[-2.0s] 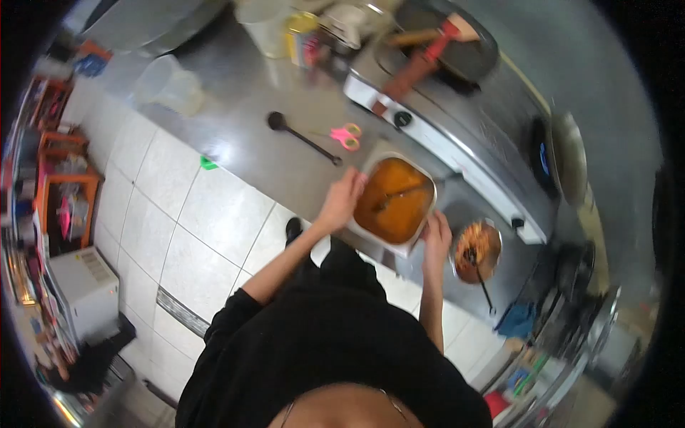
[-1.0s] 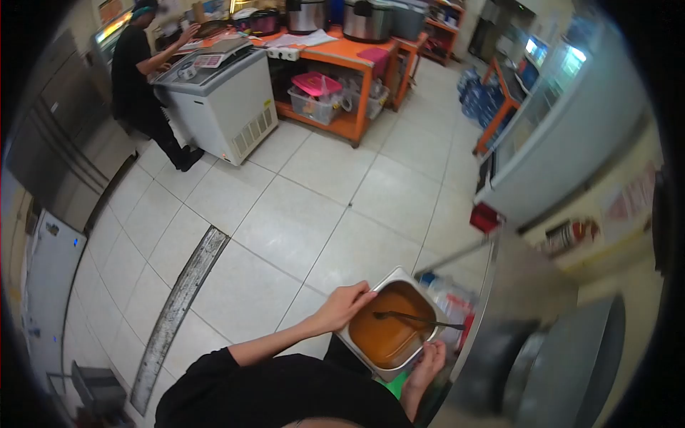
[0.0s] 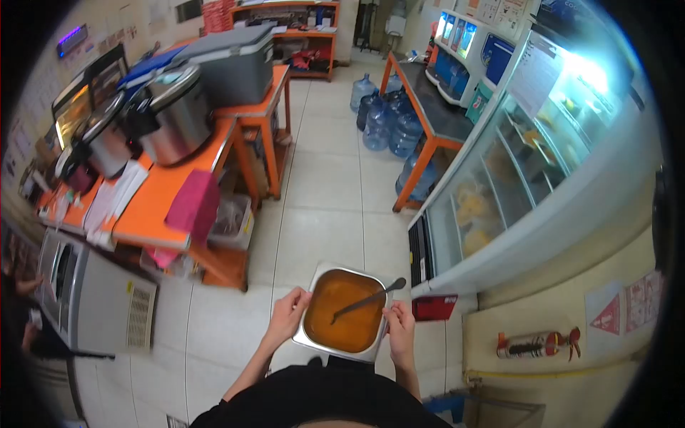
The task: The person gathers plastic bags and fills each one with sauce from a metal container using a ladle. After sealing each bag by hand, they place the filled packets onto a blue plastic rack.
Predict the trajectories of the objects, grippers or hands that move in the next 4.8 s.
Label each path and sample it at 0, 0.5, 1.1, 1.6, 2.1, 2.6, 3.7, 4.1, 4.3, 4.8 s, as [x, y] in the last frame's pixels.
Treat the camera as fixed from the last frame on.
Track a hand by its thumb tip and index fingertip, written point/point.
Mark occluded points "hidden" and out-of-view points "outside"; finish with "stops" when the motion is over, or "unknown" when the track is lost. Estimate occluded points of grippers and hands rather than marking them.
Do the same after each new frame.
square metal sauce container: [344, 311] [359, 159] [345, 91] [322, 61] [282, 50] [242, 49] [196, 50] [182, 55] [170, 59] [134, 79]
black-handled ladle: [367, 300] [372, 148] [353, 85] [326, 56] [285, 46] [243, 47] [197, 49] [182, 53] [168, 57] [131, 79]
left hand: [309, 292]/[305, 300] [339, 105]/[336, 114] [329, 53]/[327, 57] [310, 35]/[309, 38] [273, 29]/[273, 31] [236, 31]/[237, 33] [191, 36]/[192, 37] [173, 43]/[174, 44] [160, 50]/[161, 51] [129, 68]/[130, 69]
right hand: [385, 307]/[385, 305] [387, 113]/[386, 111] [356, 59]/[356, 58] [331, 35]/[329, 35] [289, 28]/[288, 28] [248, 28]/[247, 28] [201, 31]/[202, 31] [181, 37]/[180, 38] [168, 44]/[166, 45] [131, 64]/[130, 65]

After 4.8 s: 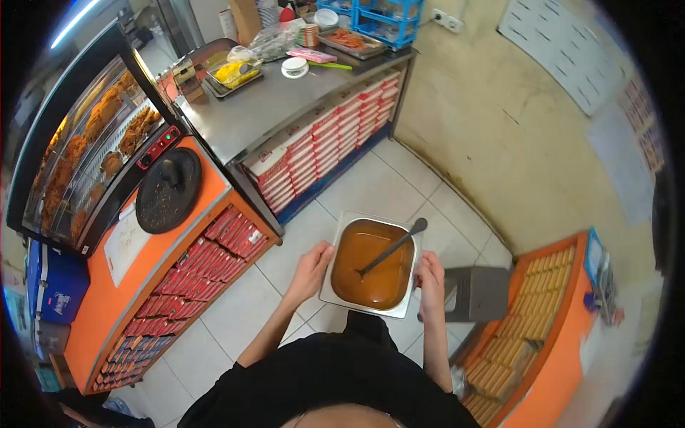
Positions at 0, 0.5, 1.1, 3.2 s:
square metal sauce container: [372, 264] [323, 104] [282, 76] [280, 74]
black-handled ladle: [390, 249] [328, 95] [280, 71] [280, 69]
left hand: [331, 246]/[329, 255] [289, 103]/[294, 111] [261, 76]/[267, 83] unknown
right hand: [418, 261]/[414, 254] [347, 82]/[345, 83] [289, 58]/[291, 61] unknown

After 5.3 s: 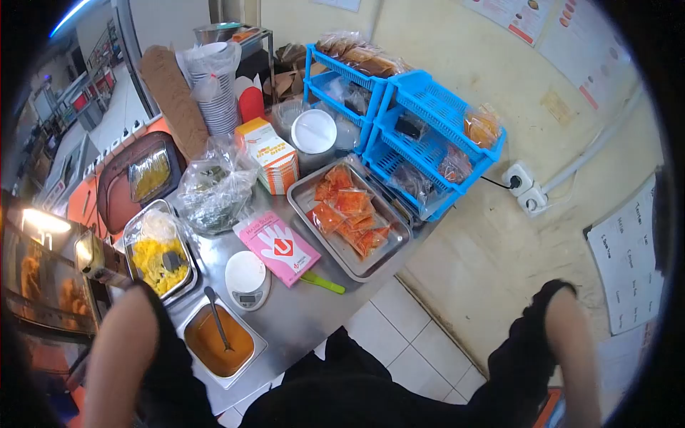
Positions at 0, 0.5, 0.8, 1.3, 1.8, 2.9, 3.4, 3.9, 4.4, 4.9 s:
metal tray of red sauce packets: [349, 218] [348, 220] [349, 221] [312, 241] [311, 244] [352, 211] stops
bunch of orange sauce packets: [482, 127] [482, 127] [482, 130] [481, 117] [390, 215] hidden hidden hidden hidden hidden
clear plastic outer bag: [348, 94] [348, 94] [348, 94] [348, 94] [348, 94] [348, 94] [348, 94] [336, 87] [299, 159] [265, 333]
rolled bundle of small zip bags: hidden hidden hidden hidden hidden hidden hidden [337, 89] [296, 160] [267, 342]

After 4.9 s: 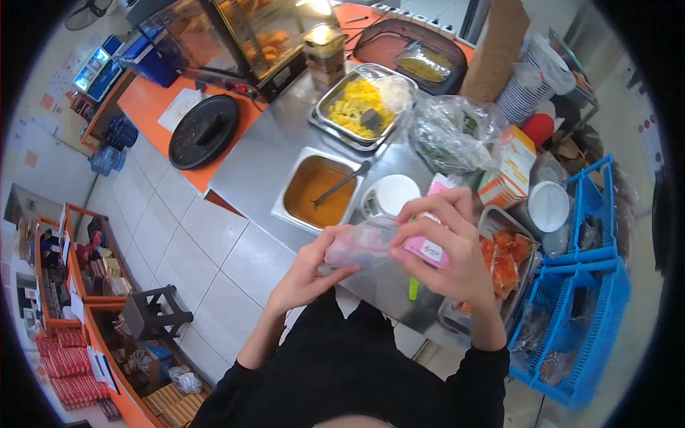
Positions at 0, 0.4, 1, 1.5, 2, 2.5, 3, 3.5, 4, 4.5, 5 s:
clear plastic outer bag: [366, 242] [215, 221] [217, 177] [233, 168] stops
rolled bundle of small zip bags: [355, 246] [204, 222] [216, 130] [245, 131] [240, 147] [248, 150] [253, 145] [224, 148] [200, 184] [165, 212] [154, 205]
single small clear zip bag: hidden hidden hidden hidden hidden hidden hidden hidden [214, 170] [185, 186] [166, 189]
left hand: [354, 267]/[354, 229] [214, 235]/[216, 204] [209, 191]/[212, 174] [223, 147]/[233, 147] [238, 149]/[235, 139] [249, 152]/[257, 142] [249, 149]/[258, 140] [223, 153]/[236, 142] [207, 175]/[210, 172] [174, 197]/[172, 195] [168, 191]/[169, 188]
right hand: [398, 251]/[400, 234] [212, 221]/[222, 208] [222, 132]/[224, 128] [248, 134]/[250, 135] [256, 146]/[255, 141] [257, 144]/[259, 142] [254, 139]/[261, 141] [225, 146]/[226, 140] [216, 167]/[214, 159] [186, 185]/[186, 174] [167, 193]/[169, 183]

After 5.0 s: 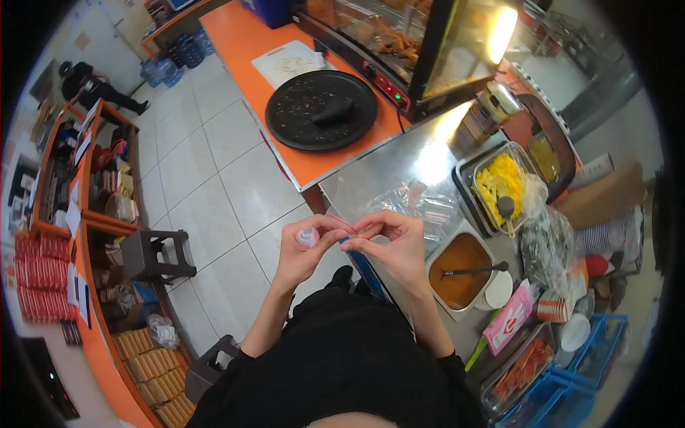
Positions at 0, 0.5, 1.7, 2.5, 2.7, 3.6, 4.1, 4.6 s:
black-handled ladle: [474, 271] [474, 271] [474, 271] [474, 271] [474, 271] [474, 271] [452, 290] [459, 306]
rolled bundle of small zip bags: [307, 236] [363, 227] [416, 238] [420, 185] [419, 243] [403, 323] [397, 313] [388, 297]
single small clear zip bag: [345, 228] [385, 217] [453, 240] [448, 247] [430, 273] [415, 336] [407, 321] [399, 304]
left hand: [344, 230]/[348, 227] [386, 227]/[381, 230] [436, 240]/[428, 243] [447, 210]/[447, 189] [428, 266]/[452, 240] [414, 343]/[424, 326] [403, 330]/[417, 302] [406, 301]/[409, 283]
right hand: [349, 238]/[357, 225] [399, 229]/[402, 222] [463, 251]/[471, 248] [455, 288]/[460, 278] [436, 301]/[438, 289] [497, 271]/[513, 269] [461, 304]/[465, 303] [472, 315]/[476, 315]

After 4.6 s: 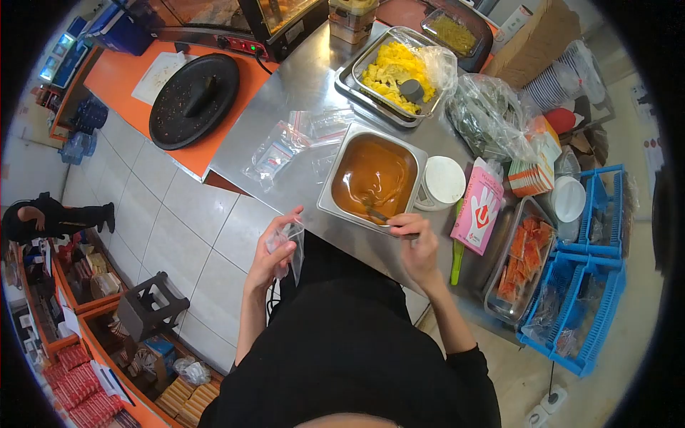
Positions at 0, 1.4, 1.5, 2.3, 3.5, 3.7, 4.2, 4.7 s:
black-handled ladle: [385, 219] [395, 209] [395, 208] [438, 183] [443, 180] [451, 172] [474, 160] [476, 180]
rolled bundle of small zip bags: [275, 244] [282, 232] [283, 231] [291, 214] [309, 193] [324, 183] [341, 170] [339, 170]
single small clear zip bag: [292, 246] [304, 223] [305, 224] [316, 209] [344, 181] [353, 171] [373, 165] [369, 166]
left hand: [294, 241]/[298, 218] [320, 243]/[302, 196] [321, 242]/[303, 195] [335, 231]/[313, 176] [355, 200]/[331, 159] [361, 188]/[343, 153] [383, 172]/[363, 137] [378, 171]/[359, 139]
right hand: [402, 223]/[402, 222] [438, 211]/[440, 208] [440, 212]/[442, 209] [491, 198]/[496, 192] [498, 196]/[500, 192] [509, 191]/[511, 187] [556, 193]/[563, 185] [552, 214]/[564, 209]

